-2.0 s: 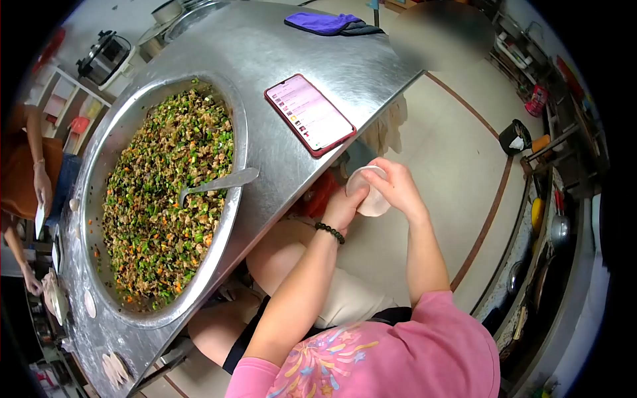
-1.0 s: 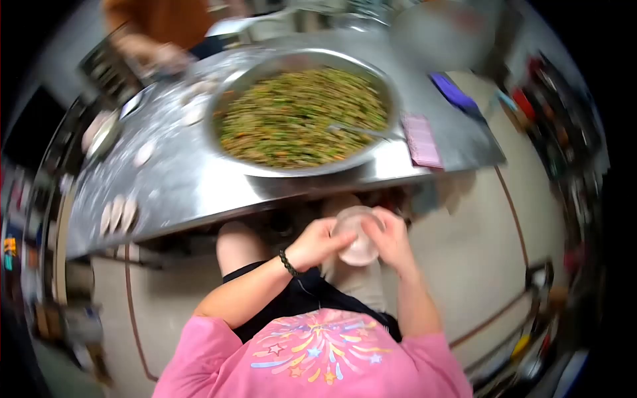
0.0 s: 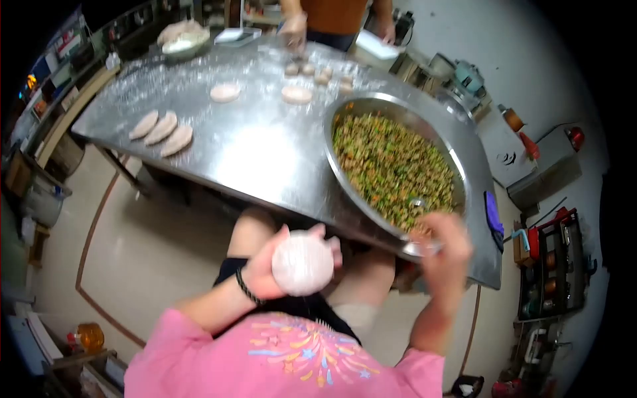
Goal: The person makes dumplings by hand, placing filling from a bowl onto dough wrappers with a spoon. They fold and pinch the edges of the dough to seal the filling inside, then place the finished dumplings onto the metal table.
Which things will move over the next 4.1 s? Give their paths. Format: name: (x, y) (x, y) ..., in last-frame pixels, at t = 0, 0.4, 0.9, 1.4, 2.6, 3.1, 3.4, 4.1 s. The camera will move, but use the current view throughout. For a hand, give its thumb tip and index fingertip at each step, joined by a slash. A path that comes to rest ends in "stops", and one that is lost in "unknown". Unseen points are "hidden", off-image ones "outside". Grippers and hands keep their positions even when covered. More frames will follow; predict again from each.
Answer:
round dough wrapper (dumpling): (303, 265) (294, 228) (294, 237) (261, 192) (411, 183) (416, 168) (417, 177) (411, 169)
metal spoon: (420, 214) (429, 210) (436, 175) (435, 193) (440, 169) (430, 169) (437, 163) (458, 174)
left hand: (289, 226)/(326, 231) (283, 200)/(313, 197) (288, 211)/(312, 207) (241, 172)/(267, 157) (412, 151)/(433, 158) (413, 145)/(434, 152) (416, 152)/(437, 158) (408, 143)/(431, 150)
right hand: (413, 235)/(427, 223) (439, 223)/(449, 225) (458, 193)/(455, 186) (439, 196)/(441, 196) (463, 184)/(453, 181) (457, 198)/(455, 182) (461, 195)/(455, 179) (484, 206)/(481, 193)

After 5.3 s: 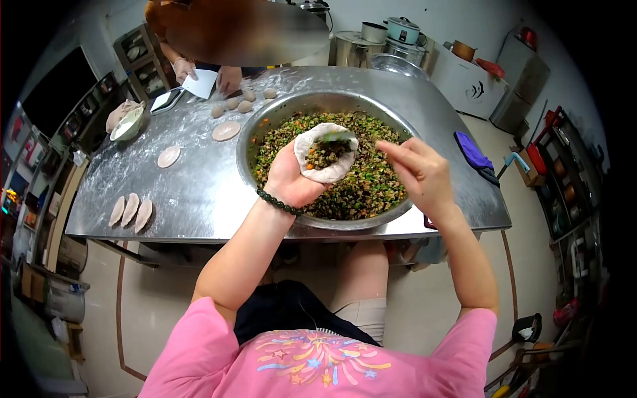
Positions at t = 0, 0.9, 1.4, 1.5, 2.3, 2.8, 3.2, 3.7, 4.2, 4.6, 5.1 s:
round dough wrapper (dumpling): (325, 153) (333, 158) (336, 161) (342, 162) (337, 142) (332, 143) (331, 144) (326, 96) (310, 78) stops
metal spoon: (354, 139) hidden hidden hidden (377, 173) stops
left hand: (311, 132)/(335, 124) (299, 131)/(344, 130) (306, 130)/(347, 130) (319, 131)/(354, 136) (336, 149)/(346, 125) (331, 144)/(341, 125) (328, 150)/(336, 127) (322, 97)/(332, 83) (307, 73)/(317, 71) stops
right hand: (397, 161)/(385, 144) (371, 176)/(365, 157) (365, 177)/(358, 163) (356, 179)/(357, 169) (410, 177)/(381, 118) (382, 136)/(381, 128) (365, 157)/(368, 147) (350, 110)/(351, 101) (339, 128)/(345, 126) (326, 143)/(334, 141) (326, 143)/(331, 140)

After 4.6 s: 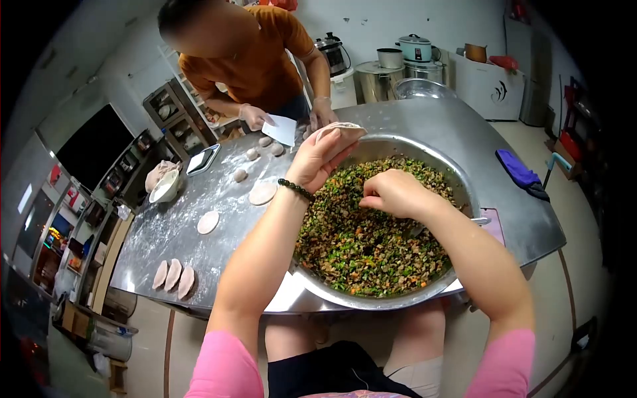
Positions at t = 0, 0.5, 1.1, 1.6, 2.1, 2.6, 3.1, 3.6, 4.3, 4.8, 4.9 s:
round dough wrapper (dumpling): (340, 135) (339, 134) (338, 135) (341, 134) (349, 143) (350, 143) (352, 144) (352, 145) (355, 147) (353, 151) (355, 153)
left hand: (337, 130)/(347, 124) (334, 130)/(345, 123) (334, 130)/(344, 123) (337, 131)/(349, 123) (347, 141)/(356, 129) (348, 143)/(358, 130) (347, 142)/(357, 130) (350, 144)/(360, 134) (352, 143)/(360, 132) (356, 148)/(363, 129) (360, 155)/(366, 130)
right hand: (365, 203)/(374, 199) (365, 204)/(371, 198) (363, 207)/(372, 202) (373, 137)/(373, 137) (374, 143)/(374, 142) (370, 145)/(375, 142) (380, 139)/(383, 134) (374, 142)/(377, 142) (370, 147)/(377, 143) stops

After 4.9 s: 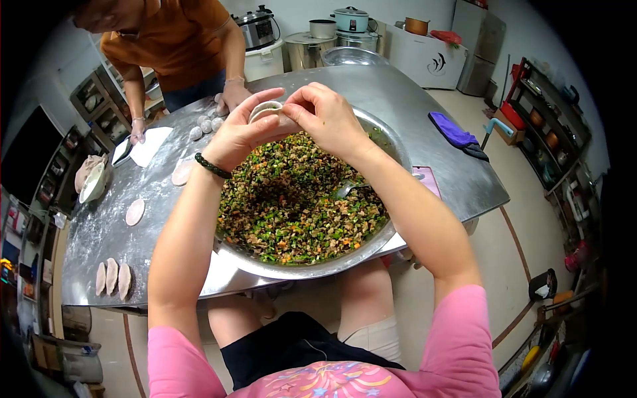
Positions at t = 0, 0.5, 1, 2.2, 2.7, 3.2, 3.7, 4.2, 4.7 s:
round dough wrapper (dumpling): (271, 116) (270, 119) (273, 126) (285, 132) (285, 134) (288, 138) (291, 115) (287, 116) (282, 108)
left hand: (275, 117)/(283, 92) (286, 125)/(285, 92) (294, 136)/(294, 96) (293, 140)/(278, 91) (294, 141)/(282, 91) (294, 145)/(284, 94) (235, 87)/(270, 90) (278, 107)/(294, 111) (282, 108)/(286, 94)
right hand: (286, 110)/(293, 105) (286, 111)/(291, 106) (285, 121)/(290, 114) (289, 151)/(280, 117) (287, 157)/(278, 122) (287, 160)/(277, 125) (287, 134)/(293, 112) (293, 109)/(289, 104) (296, 100)/(299, 98)

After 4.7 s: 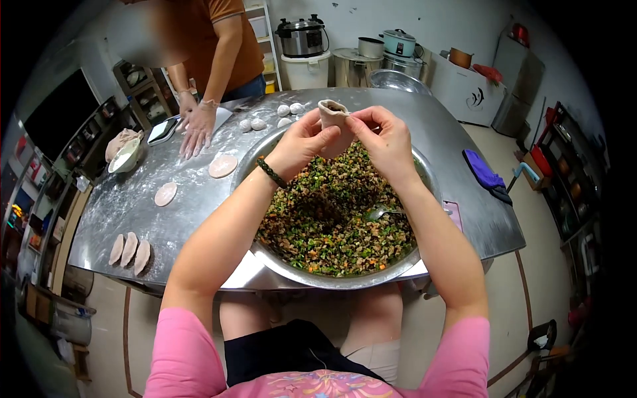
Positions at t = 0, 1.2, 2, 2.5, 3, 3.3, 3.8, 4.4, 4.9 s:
round dough wrapper (dumpling): (335, 126) (336, 130) (345, 137) (303, 122) (313, 117) (313, 120) (315, 122) (315, 126) (320, 131)
left hand: (337, 127)/(341, 113) (344, 140)/(348, 132) (349, 147)/(353, 135) (289, 102)/(319, 108) (296, 103)/(330, 108) (300, 105)/(328, 106) (306, 107)/(329, 109) (309, 109)/(330, 110) (314, 112)/(336, 116)
right hand: (350, 122)/(352, 120) (345, 126)/(350, 120) (341, 131)/(342, 119) (325, 146)/(333, 162) (324, 143)/(325, 155) (325, 143)/(330, 155) (328, 141)/(341, 155) (333, 136)/(345, 148) (338, 132)/(346, 139)

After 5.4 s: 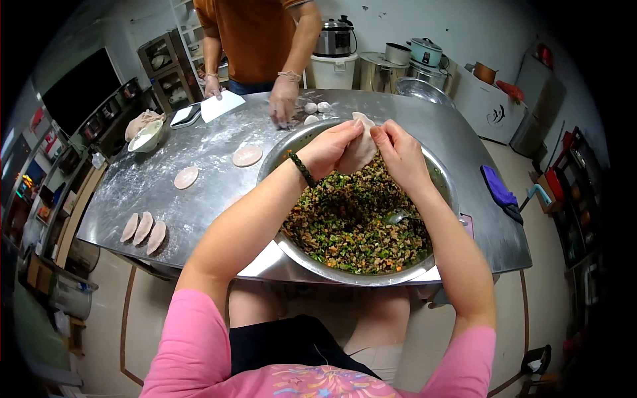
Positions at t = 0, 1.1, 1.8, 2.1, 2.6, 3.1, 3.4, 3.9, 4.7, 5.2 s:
round dough wrapper (dumpling): (359, 144) (336, 132) (116, 218) (122, 224) stops
round dough wrapper: hidden (227, 211) (227, 211) (227, 211) (235, 208) (370, 153) (383, 149) (389, 147) (386, 154) (389, 147)
left hand: (359, 121)/(373, 132) (342, 114)/(351, 129) (126, 201)/(115, 197) (227, 201)/(222, 189) (236, 194)/(232, 189) (367, 128)/(363, 132) (371, 120)/(369, 133) (366, 114)/(373, 136) (373, 123)/(368, 135) (370, 124)/(374, 137)
right hand: (373, 129)/(381, 140) (390, 123)/(387, 128) (374, 137)/(378, 156) (362, 147)/(370, 162) (362, 145)/(370, 156) (373, 129)/(362, 139) (383, 126)/(378, 130) (385, 124)/(382, 129) (383, 126)/(381, 135) (388, 122)/(383, 128)

